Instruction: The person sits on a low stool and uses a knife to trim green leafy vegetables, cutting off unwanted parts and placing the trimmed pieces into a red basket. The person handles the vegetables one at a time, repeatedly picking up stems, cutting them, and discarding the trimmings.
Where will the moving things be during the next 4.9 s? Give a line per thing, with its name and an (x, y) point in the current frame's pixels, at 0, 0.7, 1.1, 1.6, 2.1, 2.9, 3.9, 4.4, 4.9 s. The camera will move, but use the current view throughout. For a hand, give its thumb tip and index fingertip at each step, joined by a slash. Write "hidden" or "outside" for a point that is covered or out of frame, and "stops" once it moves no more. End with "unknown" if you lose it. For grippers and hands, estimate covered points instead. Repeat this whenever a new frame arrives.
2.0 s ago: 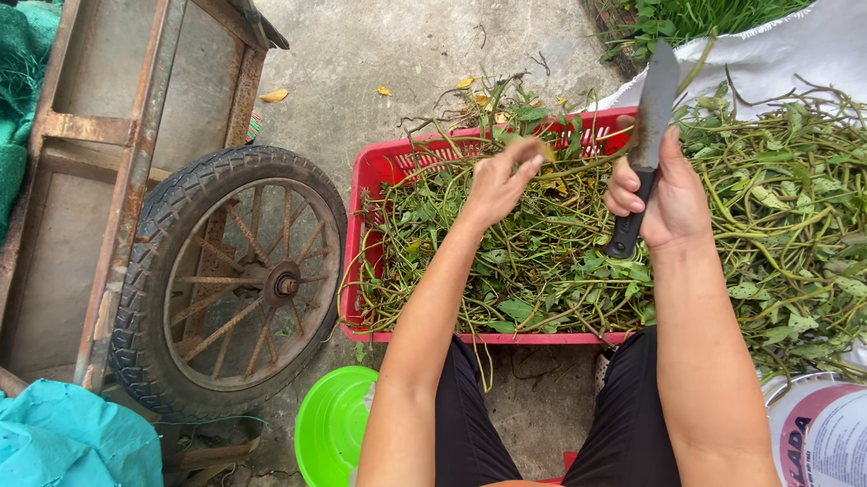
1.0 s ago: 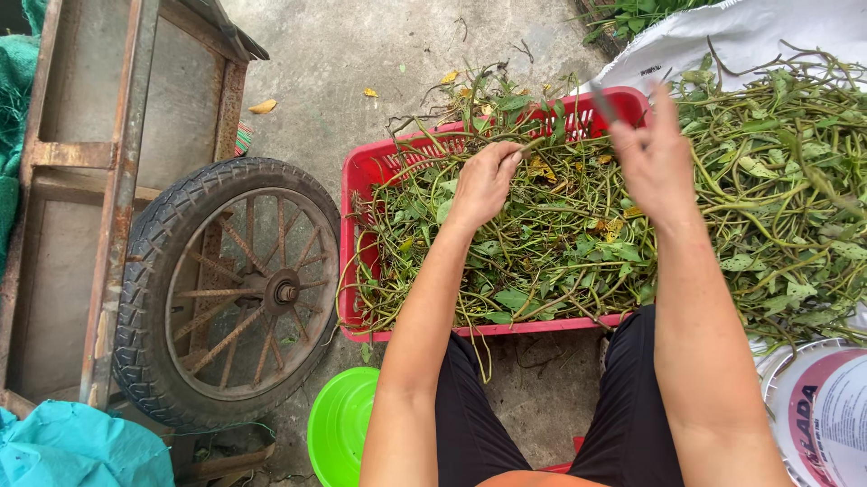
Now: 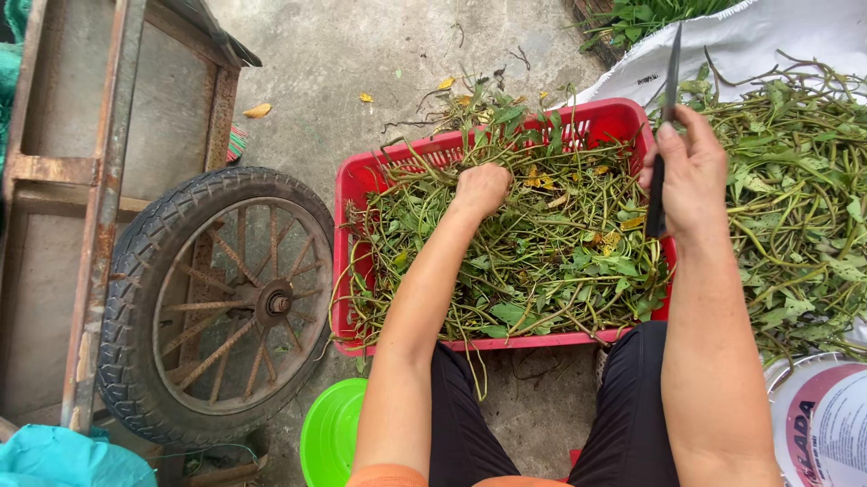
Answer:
black-handled knife: (665, 133) (581, 182) (559, 183) (641, 153) (673, 148) (568, 179) (556, 192) (558, 205) (559, 161)
long branched green vine: (499, 169) (510, 178) (514, 165) (546, 121) (574, 95) (479, 163) (488, 125) (526, 204) (494, 171)
left hand: (501, 191)/(500, 190) (478, 125)/(471, 116) (485, 152)/(475, 139) (486, 167)/(474, 144) (463, 168)/(452, 152) (447, 147)/(458, 142) (518, 181)/(492, 129) (530, 212)/(498, 142) (494, 183)/(493, 172)
right hand: (657, 129)/(659, 110) (584, 165)/(557, 155) (533, 194)/(532, 191) (608, 160)/(609, 155) (637, 149)/(635, 153) (544, 192)/(535, 168) (532, 206)/(531, 208) (539, 221)/(537, 213) (556, 182)/(567, 135)

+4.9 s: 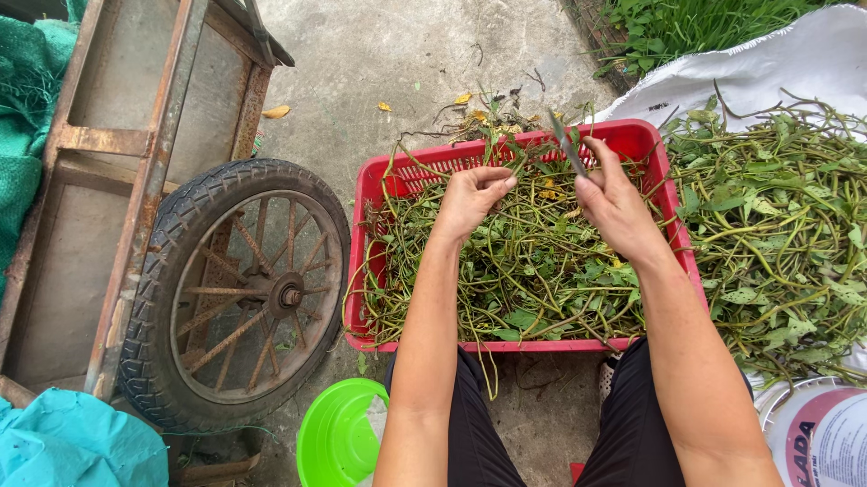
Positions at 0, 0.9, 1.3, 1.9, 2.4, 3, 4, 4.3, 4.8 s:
black-handled knife: (578, 165) (562, 175) (544, 179) (542, 179) (606, 187) (591, 185) (545, 176) (539, 176) (569, 191)
long branched green vine: (515, 173) (523, 191) (535, 190) (535, 188) (533, 173) (542, 176) (522, 184) (529, 178) (518, 178)
left hand: (514, 184)/(513, 175) (523, 204)/(526, 192) (536, 188)/(542, 189) (533, 189)/(533, 180) (534, 182)/(535, 182) (542, 187)/(540, 185) (523, 183)/(527, 187) (533, 180)/(534, 180) (515, 170)/(524, 173)
right hand: (576, 183)/(586, 142) (570, 191)/(562, 162) (555, 196)/(550, 165) (553, 199)/(555, 151) (598, 161)/(593, 133) (585, 166)/(577, 140) (555, 192)/(563, 145) (542, 185)/(551, 146) (562, 175)/(564, 143)

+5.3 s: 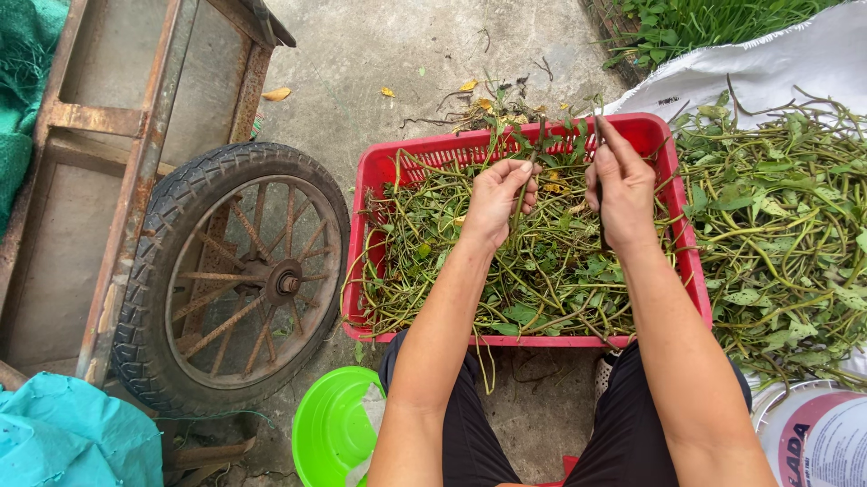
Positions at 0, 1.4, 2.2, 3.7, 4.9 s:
black-handled knife: (599, 179) (587, 139) (567, 168) (566, 157) (614, 133)
long branched green vine: (530, 172) (534, 162) (540, 179) (543, 167) (558, 179)
left hand: (527, 166)/(536, 169) (532, 178)/(527, 172) (542, 186)/(540, 181) (539, 177)/(540, 165) (552, 189)/(551, 189)
right hand: (598, 149)/(598, 118) (589, 155)/(595, 124) (576, 188)/(579, 140) (580, 182)/(578, 136) (616, 146)/(626, 141)

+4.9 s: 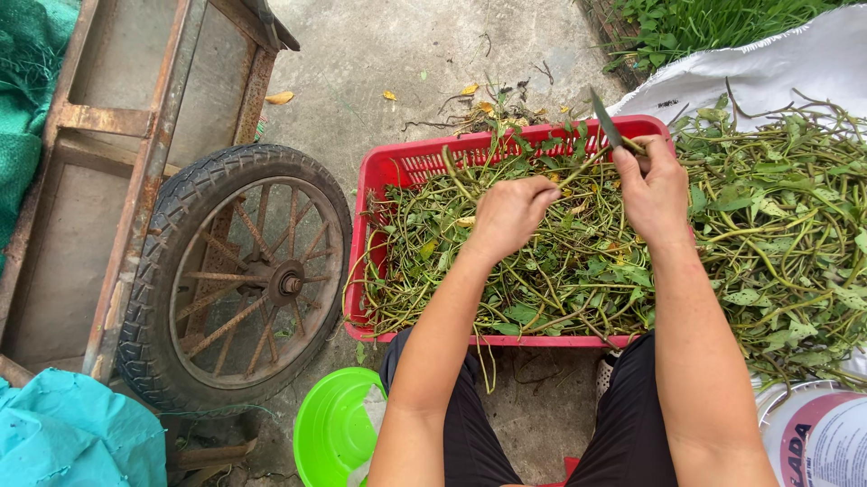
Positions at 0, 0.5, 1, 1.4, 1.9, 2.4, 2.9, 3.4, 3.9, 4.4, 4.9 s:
black-handled knife: (616, 138) (658, 133) (556, 167) (546, 175) (596, 161) (563, 175) (599, 148) (573, 162) (558, 171) (598, 160) (585, 166)
long branched green vine: (561, 183) (543, 175) (540, 176) (544, 176) (532, 182) (539, 178) (540, 165) (545, 170) (527, 166) (535, 166) (555, 174)
left hand: (555, 192)/(554, 192) (542, 185)/(535, 183) (540, 179)/(535, 175) (540, 185)/(538, 177) (524, 191)/(523, 179) (534, 187)/(535, 177) (533, 170)/(542, 173) (537, 175)/(548, 181) (524, 169)/(534, 176) (530, 176)/(533, 168) (545, 191)/(551, 179)
right hand: (618, 150)/(627, 145) (658, 158)/(716, 110) (567, 184)/(568, 148) (566, 192)/(565, 153) (597, 171)/(591, 157) (576, 190)/(564, 164) (600, 168)/(609, 129) (579, 177)/(570, 148) (569, 190)/(576, 140) (598, 171)/(594, 157) (598, 187)/(589, 149)

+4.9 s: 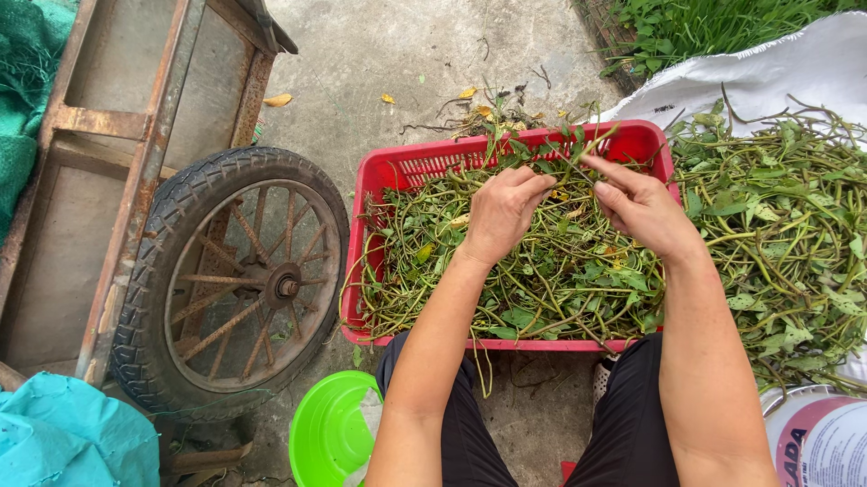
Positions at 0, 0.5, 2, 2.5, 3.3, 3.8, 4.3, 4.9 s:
black-handled knife: (585, 168) (578, 176) (563, 178) (594, 175) (636, 144) (648, 166) (597, 198) (615, 141)
thin curved green vine: hidden hidden hidden (547, 162) (604, 190) (554, 167) (537, 160) (518, 152)
left hand: (545, 192)/(551, 181) (547, 194)/(550, 186) (536, 188)/(541, 180) (531, 185)/(526, 178) (583, 213)/(581, 212) (543, 180)/(544, 175) (525, 174)/(525, 160) (515, 172)/(512, 164)
right hand: (597, 189)/(589, 151) (590, 191)/(580, 161) (577, 194)/(574, 162) (591, 188)/(591, 183) (640, 146)/(650, 147) (666, 144)/(642, 127) (588, 179)/(583, 147) (614, 165)/(620, 126)

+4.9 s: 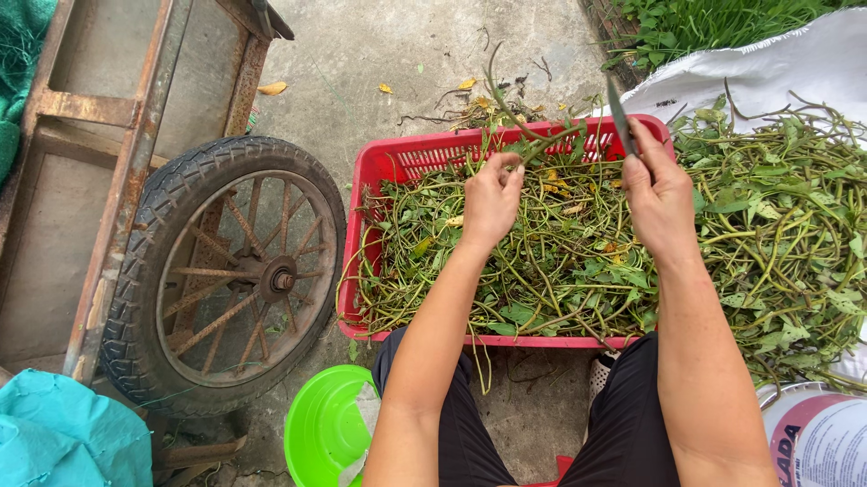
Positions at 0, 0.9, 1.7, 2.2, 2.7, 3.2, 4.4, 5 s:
black-handled knife: (627, 138) (559, 185) (572, 180) (560, 197) (563, 185) (560, 171) (578, 153) (550, 170)
thin curved green vine: (524, 146) (526, 176) (544, 186) (539, 170) (550, 183) (545, 173) (543, 165) (538, 175)
left hand: (520, 168)/(517, 158) (532, 178)/(534, 181) (535, 188)/(545, 186) (534, 184)/(542, 171) (546, 189)/(553, 201) (545, 180)/(542, 174) (539, 178)/(537, 167) (536, 174)/(539, 176)
right hand: (625, 162)/(633, 122) (566, 202)/(580, 138) (576, 198)/(580, 146) (569, 214)/(564, 165) (574, 199)/(574, 168) (574, 193)/(572, 152) (583, 173)/(584, 136) (561, 188)/(557, 154)

